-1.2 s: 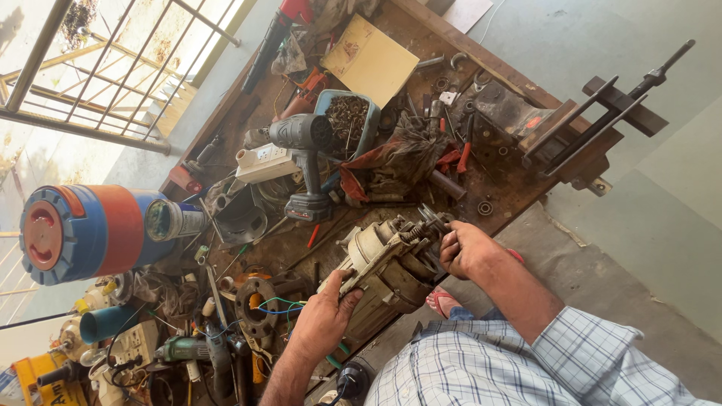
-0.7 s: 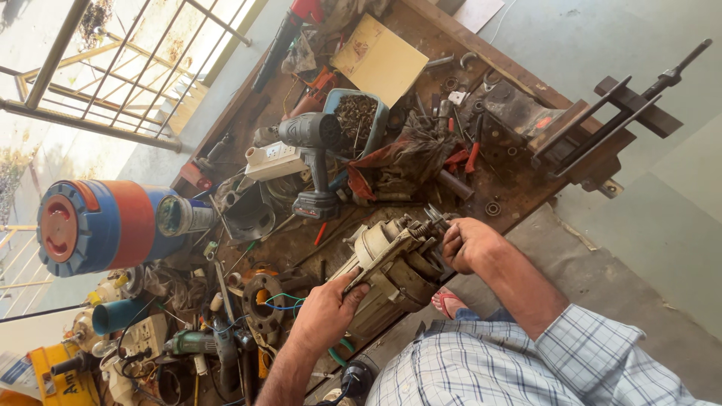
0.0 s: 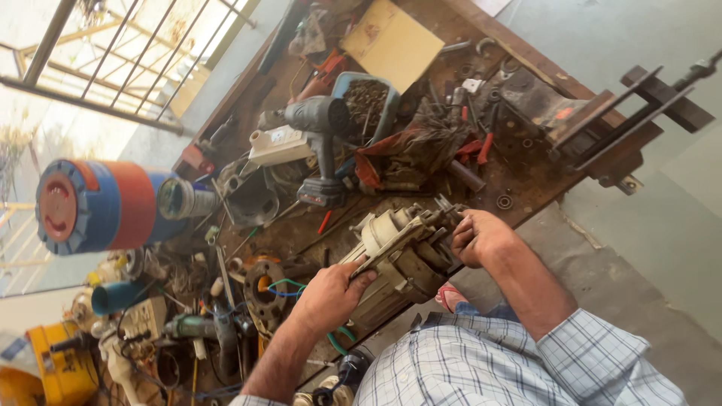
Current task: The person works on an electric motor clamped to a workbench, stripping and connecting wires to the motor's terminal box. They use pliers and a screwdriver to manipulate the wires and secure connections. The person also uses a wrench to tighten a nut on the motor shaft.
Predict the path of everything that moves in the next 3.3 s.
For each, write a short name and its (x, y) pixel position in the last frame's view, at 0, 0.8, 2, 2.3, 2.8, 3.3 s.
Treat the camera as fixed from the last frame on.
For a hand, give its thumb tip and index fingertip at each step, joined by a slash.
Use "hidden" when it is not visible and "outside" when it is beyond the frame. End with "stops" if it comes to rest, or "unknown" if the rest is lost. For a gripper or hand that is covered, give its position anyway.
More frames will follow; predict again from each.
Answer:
cream electric motor: (391, 259) (411, 256) (405, 239) (407, 235) (456, 215) (440, 203)
small dark metal hand tool: (453, 215) hidden hidden hidden (586, 184) (596, 254)
left hand: (376, 275)/(367, 261) (380, 293)/(380, 289) (367, 293)/(371, 273) (356, 290)/(357, 281) (428, 235)/(414, 235) (423, 232)/(394, 223)
right hand: (461, 213)/(470, 219) (494, 213)/(490, 204) (455, 200)/(452, 195) (495, 201)/(492, 195) (583, 162)/(602, 164) (593, 235)/(587, 234)

